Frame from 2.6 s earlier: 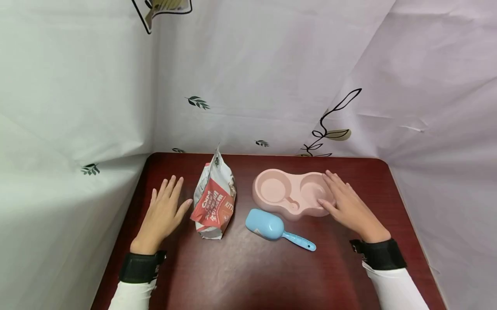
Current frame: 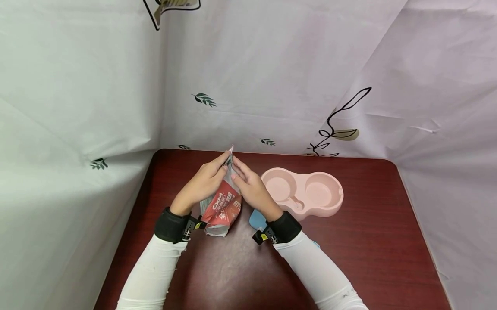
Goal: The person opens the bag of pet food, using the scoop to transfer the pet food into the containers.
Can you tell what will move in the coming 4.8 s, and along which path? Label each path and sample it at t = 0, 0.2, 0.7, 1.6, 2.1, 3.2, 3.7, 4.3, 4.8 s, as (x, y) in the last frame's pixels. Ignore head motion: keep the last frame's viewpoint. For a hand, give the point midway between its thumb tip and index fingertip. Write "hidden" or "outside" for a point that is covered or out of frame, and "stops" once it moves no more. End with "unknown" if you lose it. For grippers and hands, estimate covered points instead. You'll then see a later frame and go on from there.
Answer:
left hand: (230, 158) (233, 161) (238, 166) (236, 165) (232, 164) (233, 165) (234, 166) (236, 163) (238, 168)
right hand: (233, 165) (235, 166) (241, 165) (239, 164) (239, 164) (242, 166) (240, 167) (243, 170) (242, 173)

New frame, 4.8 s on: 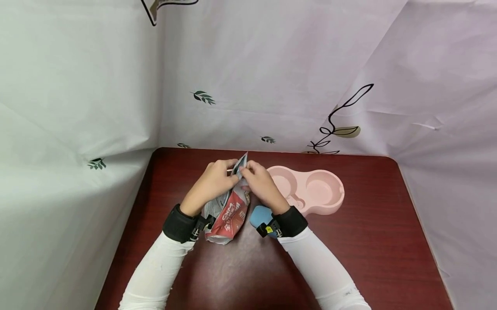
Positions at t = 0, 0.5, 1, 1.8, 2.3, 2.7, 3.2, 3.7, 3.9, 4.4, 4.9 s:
red and white pet food bag: (228, 201) (227, 202) (227, 201) (228, 202) (228, 200) (228, 199) (229, 198) (230, 198) (227, 193) (221, 177) (220, 177)
left hand: (239, 167) (237, 170) (235, 172) (229, 173) (215, 167) (209, 166) (213, 167) (216, 172) (218, 164) (216, 152) (227, 158)
right hand: (242, 172) (239, 183) (238, 173) (240, 177) (249, 182) (254, 180) (254, 180) (252, 191) (251, 189) (241, 181) (243, 188)

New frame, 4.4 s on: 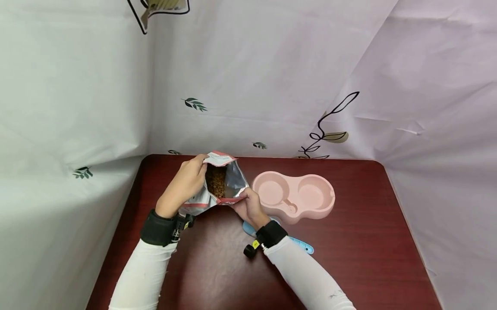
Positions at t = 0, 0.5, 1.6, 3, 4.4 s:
light blue plastic scoop: (266, 231) (266, 231) (266, 231) (263, 241) (279, 226)
left hand: (208, 158) (219, 163) (227, 170) stops
right hand: (233, 187) (236, 194) (282, 217) (286, 253) (301, 244)

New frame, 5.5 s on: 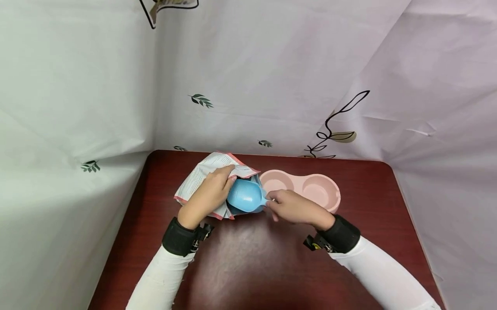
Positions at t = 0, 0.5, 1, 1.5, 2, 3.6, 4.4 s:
light blue plastic scoop: (249, 196) (244, 192) (243, 192) (241, 193) (244, 191) (285, 190) (294, 191)
left hand: (236, 172) (238, 172) (240, 172) (240, 171) (237, 170) (230, 163) unknown
right hand: (269, 209) (263, 204) (256, 204) (252, 203) (255, 205) (310, 211) (313, 201)

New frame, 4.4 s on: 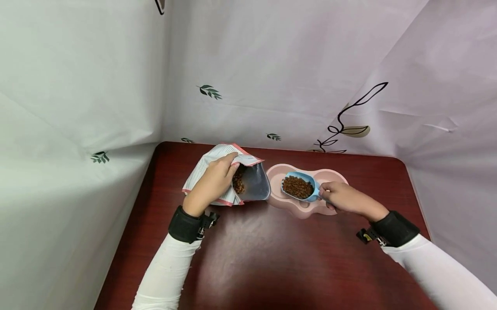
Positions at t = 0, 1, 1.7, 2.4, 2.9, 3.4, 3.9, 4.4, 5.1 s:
light blue plastic scoop: (303, 187) (303, 180) (291, 188) (265, 186) (252, 184) stops
right hand: (323, 198) (318, 193) (317, 207) (287, 198) (267, 194) (263, 195) (258, 195) (255, 196) (265, 198)

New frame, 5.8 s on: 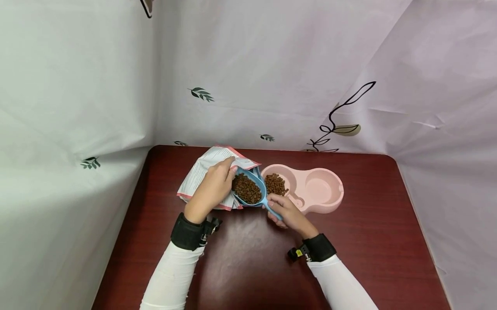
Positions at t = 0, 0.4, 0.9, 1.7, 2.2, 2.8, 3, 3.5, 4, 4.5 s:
light blue plastic scoop: (251, 189) (263, 190) (313, 190) (338, 192) (338, 189) (343, 186) (345, 184) (359, 176) (370, 187) (361, 195)
right hand: (268, 207) (288, 210) (339, 212) (362, 206) (362, 201) (362, 199) (365, 199) (376, 198) (374, 208) (360, 213)

